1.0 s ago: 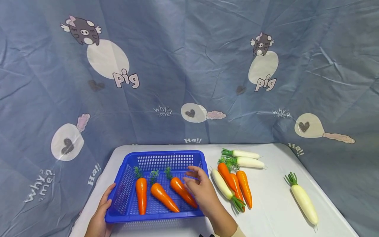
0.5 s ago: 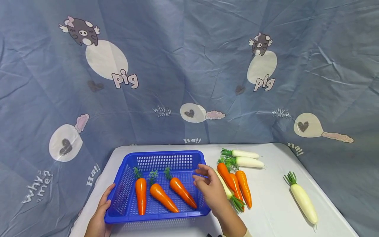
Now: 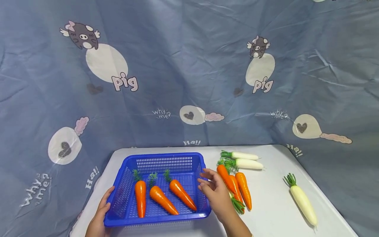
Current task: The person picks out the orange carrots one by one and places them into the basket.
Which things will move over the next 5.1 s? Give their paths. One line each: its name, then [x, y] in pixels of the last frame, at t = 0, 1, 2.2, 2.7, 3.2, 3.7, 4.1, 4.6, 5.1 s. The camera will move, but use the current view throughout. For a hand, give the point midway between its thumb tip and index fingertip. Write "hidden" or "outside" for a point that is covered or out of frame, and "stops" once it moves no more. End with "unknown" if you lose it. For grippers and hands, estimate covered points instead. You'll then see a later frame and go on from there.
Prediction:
light orange carrot: [244, 189] [244, 189] [244, 189] [244, 189] [247, 187] [248, 187] [248, 186] [250, 186] [252, 186]
right hand: [198, 176] [220, 182] [245, 182] [243, 184] [242, 186] [242, 188] [243, 188] [247, 187] [248, 187]

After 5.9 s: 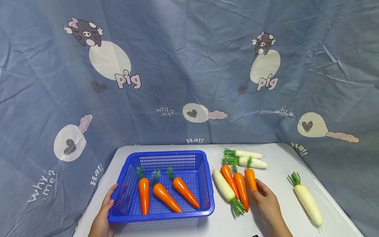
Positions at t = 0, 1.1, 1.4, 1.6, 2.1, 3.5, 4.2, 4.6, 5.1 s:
light orange carrot: [253, 184] [240, 181] [237, 182] [235, 181] [229, 179] [221, 175] [213, 174] [207, 172] [201, 171]
right hand: [249, 184] [237, 181] [233, 181] [231, 180] [226, 179] [219, 177] [211, 176] [205, 174] [199, 174]

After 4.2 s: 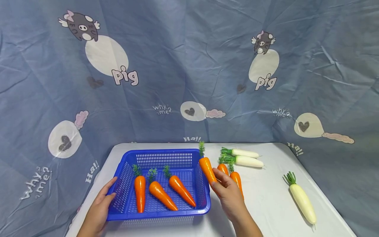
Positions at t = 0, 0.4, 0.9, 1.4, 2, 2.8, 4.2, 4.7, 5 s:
light orange carrot: [210, 173] [204, 171] [198, 170] [191, 172] [186, 173] [178, 178] [172, 192] stops
right hand: [208, 175] [202, 173] [196, 172] [189, 172] [183, 173] [174, 177] stops

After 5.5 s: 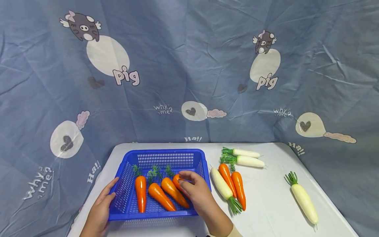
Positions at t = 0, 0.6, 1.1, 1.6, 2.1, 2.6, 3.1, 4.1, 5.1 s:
right hand: [174, 177] [180, 178] [190, 176] [200, 173] [206, 172] [210, 172] [215, 172] [228, 173] [233, 178]

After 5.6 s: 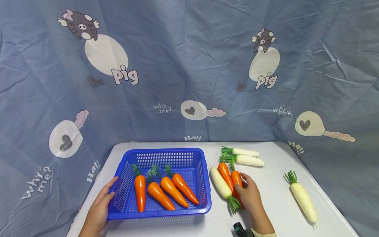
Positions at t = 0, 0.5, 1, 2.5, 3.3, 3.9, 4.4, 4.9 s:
deep orange carrot: [239, 186] [238, 186] [239, 186] [241, 185] [239, 183] [234, 181] [232, 180] [228, 179]
right hand: [233, 178] [233, 179] [234, 180] [238, 177] [235, 176] [233, 175] [230, 174] [226, 174]

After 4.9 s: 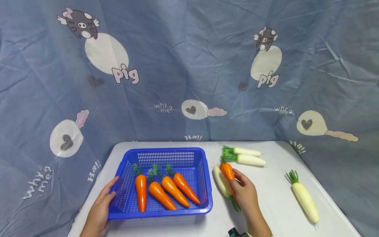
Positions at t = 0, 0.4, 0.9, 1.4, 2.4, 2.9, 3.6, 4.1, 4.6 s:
deep orange carrot: [231, 180] [228, 179] [223, 179] [218, 177] [212, 175] [208, 172] [205, 171] stops
right hand: [227, 173] [223, 173] [219, 172] [214, 171] [207, 168] [205, 166] [202, 166] stops

